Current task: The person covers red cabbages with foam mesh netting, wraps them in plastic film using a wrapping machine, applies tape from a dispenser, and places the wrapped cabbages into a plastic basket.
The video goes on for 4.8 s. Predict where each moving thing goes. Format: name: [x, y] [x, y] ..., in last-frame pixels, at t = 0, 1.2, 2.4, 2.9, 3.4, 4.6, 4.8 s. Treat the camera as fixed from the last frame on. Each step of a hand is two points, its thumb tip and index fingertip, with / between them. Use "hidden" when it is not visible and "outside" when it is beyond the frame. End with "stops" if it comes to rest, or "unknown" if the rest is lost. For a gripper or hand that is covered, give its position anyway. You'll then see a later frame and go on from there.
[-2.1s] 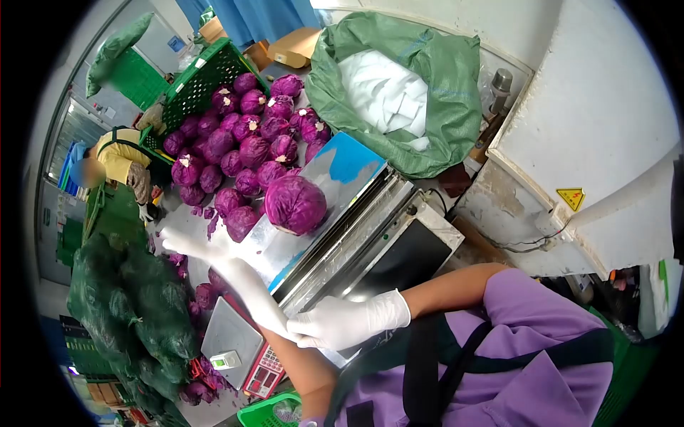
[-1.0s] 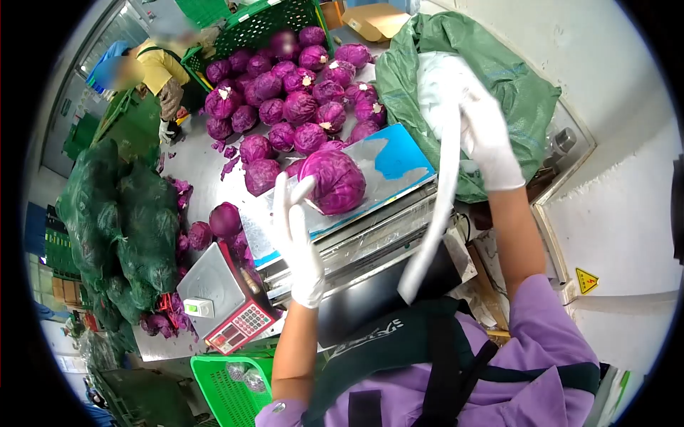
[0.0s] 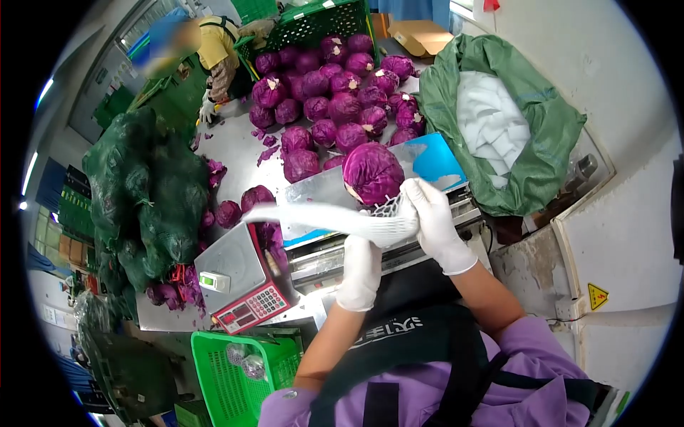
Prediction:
red cabbage: [373, 173] [373, 173] [336, 175] [360, 232] [341, 196] [357, 179] [357, 179]
white foam mesh sleeve: [347, 221] [375, 211] [342, 189] [363, 217] [345, 200] [356, 181] [356, 181]
left hand: [354, 218]/[361, 214] [318, 215]/[329, 191] [320, 195]/[339, 180] [355, 238]/[356, 214] [304, 206]/[325, 192] [302, 264]/[323, 243] [320, 255]/[331, 237]
right hand: [408, 183]/[397, 191] [448, 182]/[416, 175] [377, 149]/[355, 159] [382, 139]/[354, 152] [396, 164]/[385, 156] [458, 200]/[434, 197] [458, 204]/[438, 205]

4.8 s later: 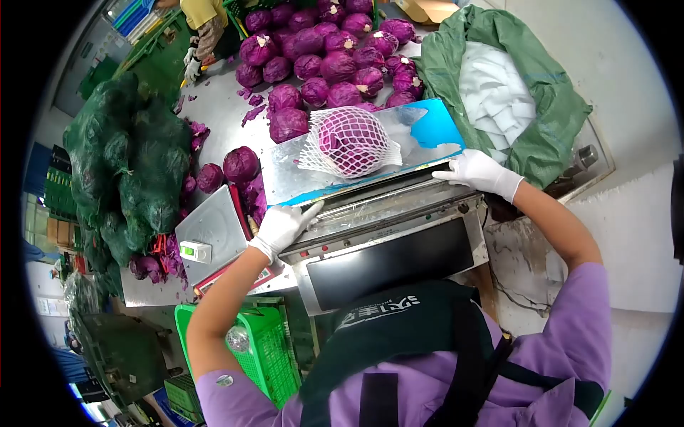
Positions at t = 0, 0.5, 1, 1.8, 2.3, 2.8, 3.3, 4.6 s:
red cabbage: [352, 140] [352, 140] [353, 139] [372, 292] [369, 278] [323, 311] [308, 310] [325, 301]
white foam mesh sleeve: [349, 142] [349, 142] [353, 141] [371, 294] [369, 278] [324, 310] [308, 309] [326, 300]
clear plastic film sheet: [379, 200] [381, 206] [357, 142] [391, 277] [379, 279] [340, 305] [308, 306] [324, 301]
left hand: [308, 222]/[319, 203] [231, 254]/[248, 241] [313, 146]/[311, 130] [325, 285]/[351, 301] [298, 280]/[301, 286] [262, 302]/[267, 306] [296, 273]/[299, 277] [286, 329]/[306, 299]
right hand: [458, 175]/[436, 174] [521, 182]/[509, 183] [386, 139]/[373, 98] [413, 274]/[398, 298] [441, 244]/[442, 247] [396, 272]/[400, 272] [318, 286]/[310, 280] [323, 258]/[319, 271]

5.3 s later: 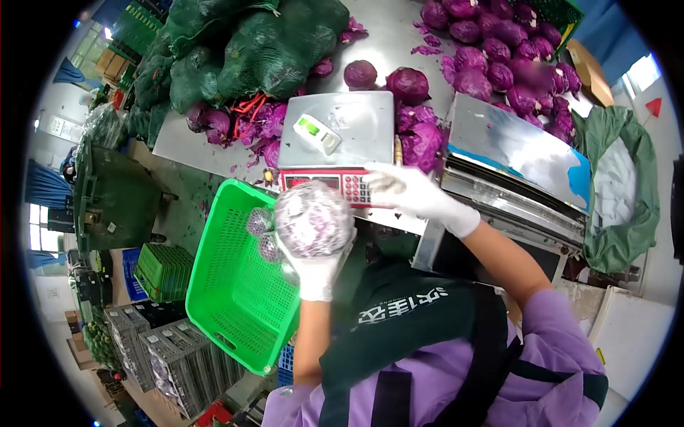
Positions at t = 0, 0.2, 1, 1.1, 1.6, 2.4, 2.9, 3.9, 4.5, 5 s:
red cabbage: [313, 220] [257, 183] [268, 109] [268, 108] [272, 103] [280, 107] [323, 138] [308, 146] [313, 146] [304, 148]
white foam mesh sleeve: [313, 220] [257, 183] [268, 109] [268, 108] [272, 103] [280, 107] [323, 138] [308, 146] [313, 146] [304, 148]
clear plastic film sheet: [313, 220] [257, 183] [268, 109] [268, 108] [272, 103] [280, 107] [323, 138] [308, 146] [313, 146] [304, 148]
left hand: [276, 229]/[310, 203] [235, 194]/[260, 170] [242, 122]/[265, 102] [243, 123]/[265, 102] [247, 114]/[261, 101] [242, 118]/[268, 97] [283, 139]/[311, 115] [268, 156]/[295, 128] [278, 155]/[308, 131] [290, 155]/[319, 134]
right hand: [374, 202]/[370, 166] [329, 134]/[331, 131] [313, 130]/[317, 133] [308, 128]/[312, 133] [341, 158]/[348, 162] [331, 110]/[347, 111] [271, 122]/[286, 116] [319, 152]/[339, 143] [316, 153]/[347, 140] [312, 137]/[320, 102]

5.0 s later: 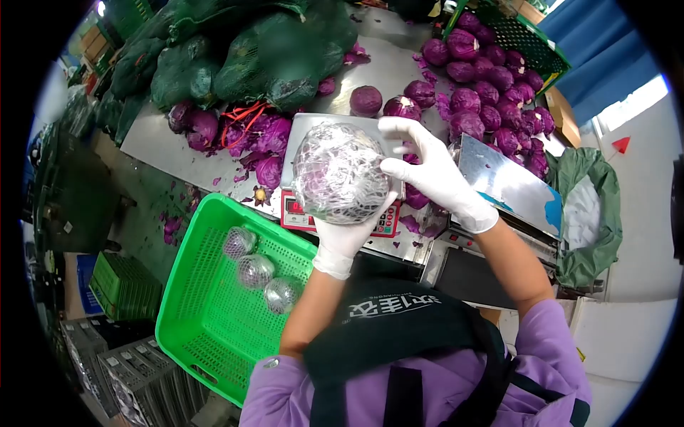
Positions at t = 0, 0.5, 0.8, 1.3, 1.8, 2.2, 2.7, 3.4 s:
red cabbage: [341, 173] [237, 278] [248, 320] hidden hidden hidden hidden hidden
white foam mesh sleeve: [341, 173] [237, 278] [248, 320] hidden hidden hidden hidden hidden
clear plastic film sheet: [341, 173] [237, 278] [248, 320] hidden hidden hidden hidden hidden
red cabbage: [466, 127] [466, 127] [466, 127] [466, 127] [466, 127] [455, 114] [547, 181] [569, 206]
white foam mesh sleeve: hidden hidden hidden hidden hidden hidden [585, 215] [549, 248]
left hand: [324, 178]/[359, 160] [272, 285]/[221, 278] [226, 319]/[239, 306] [396, 115]/[379, 102] [490, 141]/[474, 112] [471, 111]/[455, 93] [556, 193]/[549, 156] [569, 217]/[564, 211]
right hand: [381, 166]/[383, 130] [393, 216]/[385, 202] [408, 230]/[400, 226] [472, 240]/[463, 234] [580, 224]/[575, 222] [587, 221]/[584, 218] [581, 243]/[585, 237] [565, 232]/[568, 224]

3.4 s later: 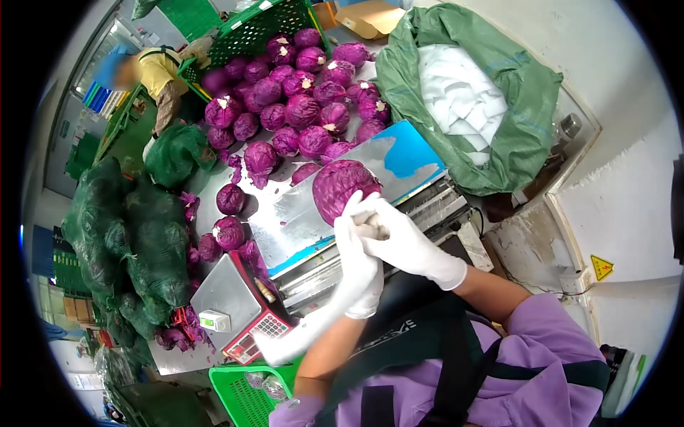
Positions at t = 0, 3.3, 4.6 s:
red cabbage: [346, 191] [334, 215] [340, 199]
white foam mesh sleeve: [326, 304] [341, 207] [345, 192]
left hand: [346, 217]/[358, 194] [294, 226]/[314, 206] [361, 241]/[359, 233]
right hand: [358, 239]/[356, 223] [372, 169]/[358, 165] [331, 175]/[324, 154]

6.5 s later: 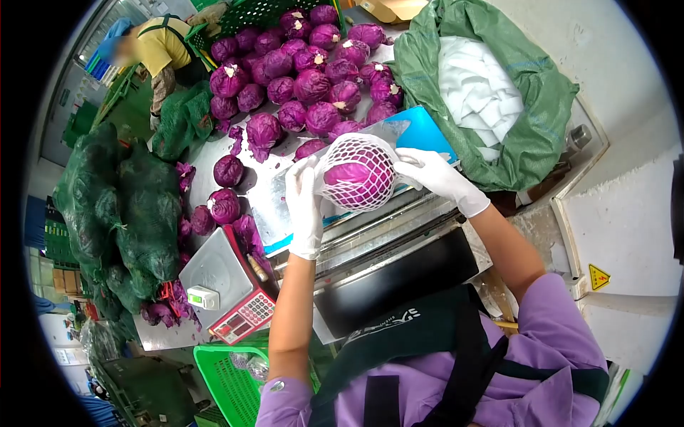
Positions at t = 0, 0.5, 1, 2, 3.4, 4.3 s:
left hand: [315, 170]/[311, 160] [363, 193]/[327, 149] [359, 187]/[347, 166] [373, 201]/[315, 149] [353, 213]/[314, 172] [304, 161]/[316, 151]
right hand: [395, 167]/[394, 149] [404, 172]/[402, 167] [386, 174]/[379, 166] [353, 158]/[353, 150] [377, 197]/[363, 134] [367, 157]/[365, 136]

